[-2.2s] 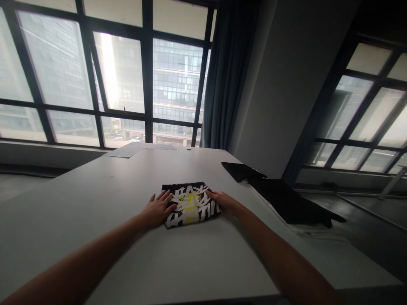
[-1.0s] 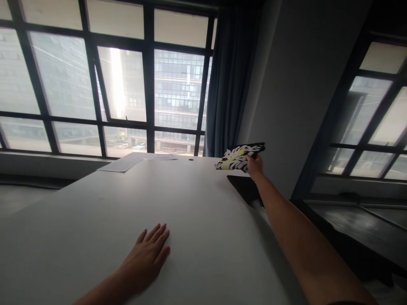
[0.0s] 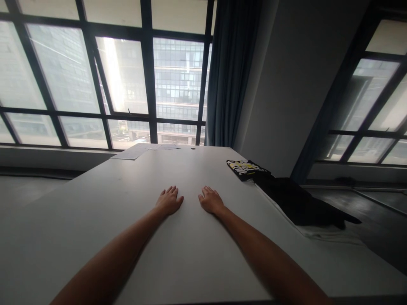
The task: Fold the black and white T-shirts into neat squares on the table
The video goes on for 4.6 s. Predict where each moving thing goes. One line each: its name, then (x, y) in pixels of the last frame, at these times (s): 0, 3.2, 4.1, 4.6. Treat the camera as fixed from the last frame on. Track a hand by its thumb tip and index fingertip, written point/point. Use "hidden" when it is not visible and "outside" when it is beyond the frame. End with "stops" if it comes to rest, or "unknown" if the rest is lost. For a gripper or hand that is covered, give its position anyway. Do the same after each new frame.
large plain black T-shirt: (302, 203) (188, 196) (186, 172) (184, 207)
left hand: (183, 196)/(179, 189) (177, 205)/(180, 190) (148, 183)/(152, 178) (191, 231)/(192, 198)
right hand: (199, 195)/(201, 188) (184, 201)/(186, 192) (211, 187)/(211, 183) (213, 178)/(212, 174)

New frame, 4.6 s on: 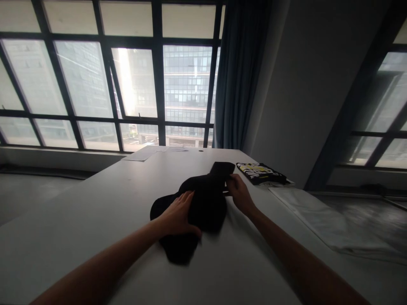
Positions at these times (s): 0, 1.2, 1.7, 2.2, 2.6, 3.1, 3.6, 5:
large plain black T-shirt: (194, 210) (134, 184) (123, 195) (112, 206) (124, 183) (110, 188) (95, 194) (128, 192)
large white T-shirt: (321, 220) (333, 223) (342, 228) (336, 226) (339, 224) (343, 228) (346, 229) (200, 209)
left hand: (203, 237)/(203, 201) (158, 178)/(154, 175) unknown
right hand: (225, 180)/(223, 177) (277, 198)/(285, 199) (285, 203)/(288, 201) (284, 203)/(288, 201) (291, 200)/(291, 199) (287, 199)/(295, 201) (299, 192)/(300, 192) (224, 206)/(221, 192)

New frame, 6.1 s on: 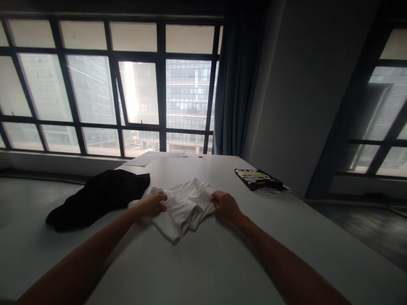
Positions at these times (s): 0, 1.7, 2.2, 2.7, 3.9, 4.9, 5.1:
black T-shirt with white and yellow print: (255, 177) (255, 177) (255, 177) (252, 174) (196, 209) (112, 182) (110, 184)
large white T-shirt: (181, 208) hidden (91, 203) stops
right hand: (215, 200)/(211, 200) (237, 203)/(235, 196) (238, 202)/(238, 195) (251, 180)/(250, 181) (229, 185)/(228, 188) (216, 184)/(217, 174) (236, 188)/(238, 186)

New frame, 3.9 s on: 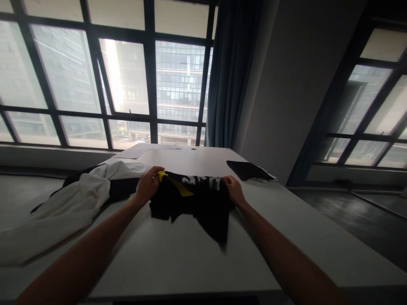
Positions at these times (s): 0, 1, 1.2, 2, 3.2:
black T-shirt with white and yellow print: (193, 199) (106, 173) (106, 175) (109, 188) (109, 188)
small plain black T-shirt: (248, 171) (248, 171) (248, 171) (188, 181) (194, 192)
left hand: (156, 175)/(164, 170) (109, 165)/(106, 170) unknown
right hand: (224, 176)/(222, 179) (211, 175)/(212, 166) (228, 179)/(230, 177) (206, 195)/(202, 185) (203, 202)/(207, 183)

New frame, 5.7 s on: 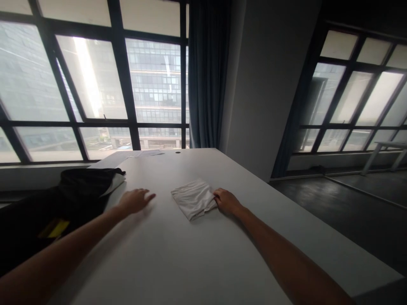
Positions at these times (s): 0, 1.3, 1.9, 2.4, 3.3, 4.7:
small white T-shirt: (194, 199) (166, 216) (158, 214) (168, 216) (175, 228) (60, 199)
left hand: (161, 204)/(158, 199) (129, 212)/(141, 207) (125, 193)/(124, 194) (120, 199)/(126, 203) (125, 215)/(127, 202) (80, 174)/(54, 180)
right hand: (214, 198)/(212, 199) (189, 195)/(184, 186) (198, 189)/(191, 186) (217, 184)/(213, 190) (224, 219)/(216, 204) (189, 215)/(186, 213)

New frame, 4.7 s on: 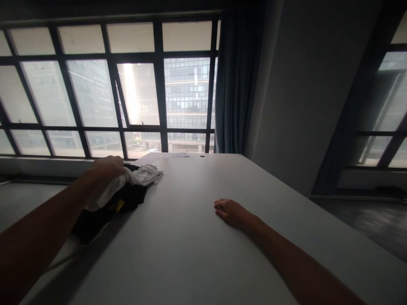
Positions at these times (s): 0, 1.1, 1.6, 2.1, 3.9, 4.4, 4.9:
small white T-shirt: (127, 180) (208, 228) (204, 220) (210, 231) (201, 166) (204, 190) (207, 214)
left hand: (137, 164)/(123, 166) (182, 191)/(182, 192) (166, 178)/(165, 174) (182, 200)/(185, 197) (214, 163)/(216, 169) (176, 200)/(175, 196) (171, 209)/(168, 215)
right hand: (216, 212)/(213, 210) (227, 199)/(238, 198) (247, 192)/(251, 192) (243, 205)/(236, 195) unknown

